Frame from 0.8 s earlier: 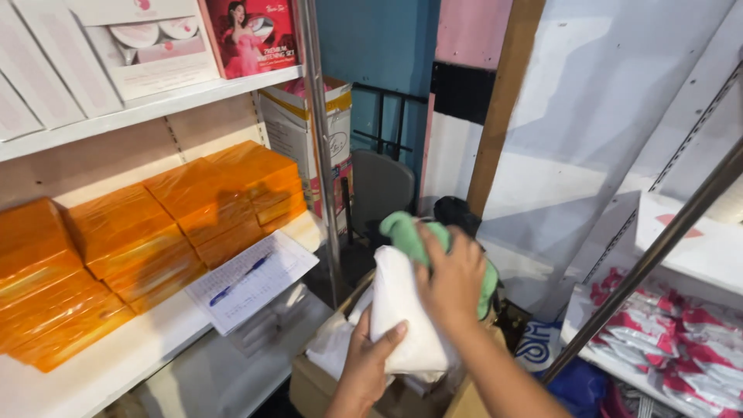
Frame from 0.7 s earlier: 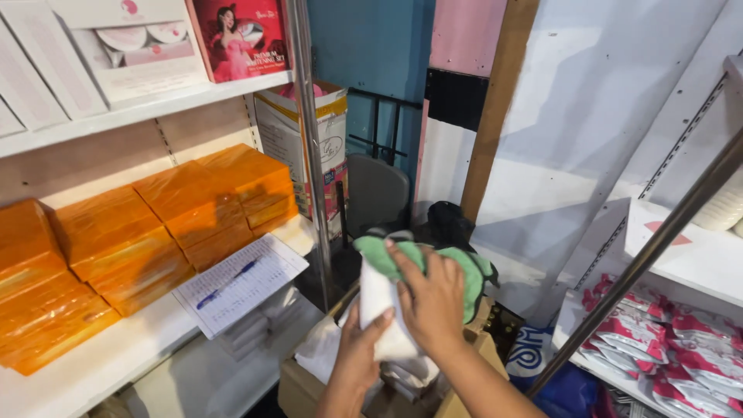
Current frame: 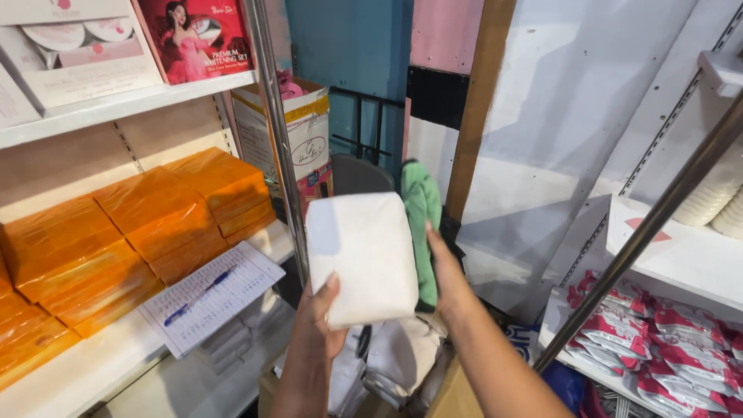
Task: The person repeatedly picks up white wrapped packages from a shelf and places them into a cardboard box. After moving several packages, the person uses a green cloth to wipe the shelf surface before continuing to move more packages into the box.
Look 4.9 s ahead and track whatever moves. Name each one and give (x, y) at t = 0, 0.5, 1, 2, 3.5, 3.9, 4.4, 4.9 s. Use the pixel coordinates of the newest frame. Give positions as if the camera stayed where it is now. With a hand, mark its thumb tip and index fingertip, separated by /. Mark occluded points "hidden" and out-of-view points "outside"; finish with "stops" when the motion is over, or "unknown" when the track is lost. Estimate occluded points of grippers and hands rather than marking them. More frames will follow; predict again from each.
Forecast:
white wrapped package: (361, 258) (347, 231) (377, 255) (393, 272) (344, 232) (367, 249) (366, 265) (380, 295)
green cloth: (423, 230) (387, 234) (445, 191) (432, 184) (408, 272) (414, 288) (435, 266) (419, 240)
left hand: (337, 277)/(341, 249) (351, 259)/(336, 230) (360, 287)/(354, 242) (358, 276)/(369, 254) (331, 248)/(314, 229) (340, 265)/(340, 242) (336, 273)/(339, 252) (346, 301)/(351, 279)
right hand: (425, 224)/(413, 218) (379, 255)/(381, 211) (451, 180)/(449, 166) (446, 188)/(434, 181) (421, 264)/(411, 247) (423, 258)/(397, 250) (446, 249)/(422, 246) (418, 222)/(391, 234)

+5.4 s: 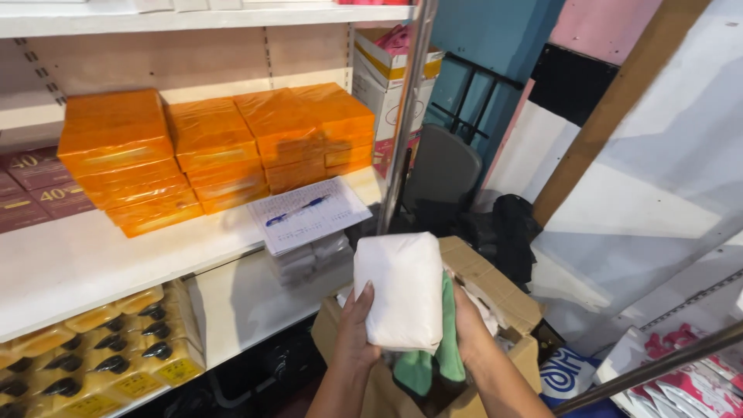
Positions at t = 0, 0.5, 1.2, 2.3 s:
white wrapped package: (398, 290) (259, 334) (264, 318) (248, 306)
green cloth: (441, 343) (297, 342) (288, 332) (284, 314)
left hand: (369, 286)/(378, 275) (238, 336)/(254, 327) (248, 321)/(252, 320) (268, 320)/(269, 306)
right hand: (450, 272)/(425, 273) (289, 332)/(294, 327) (294, 321)/(297, 314) (291, 304)/(295, 290)

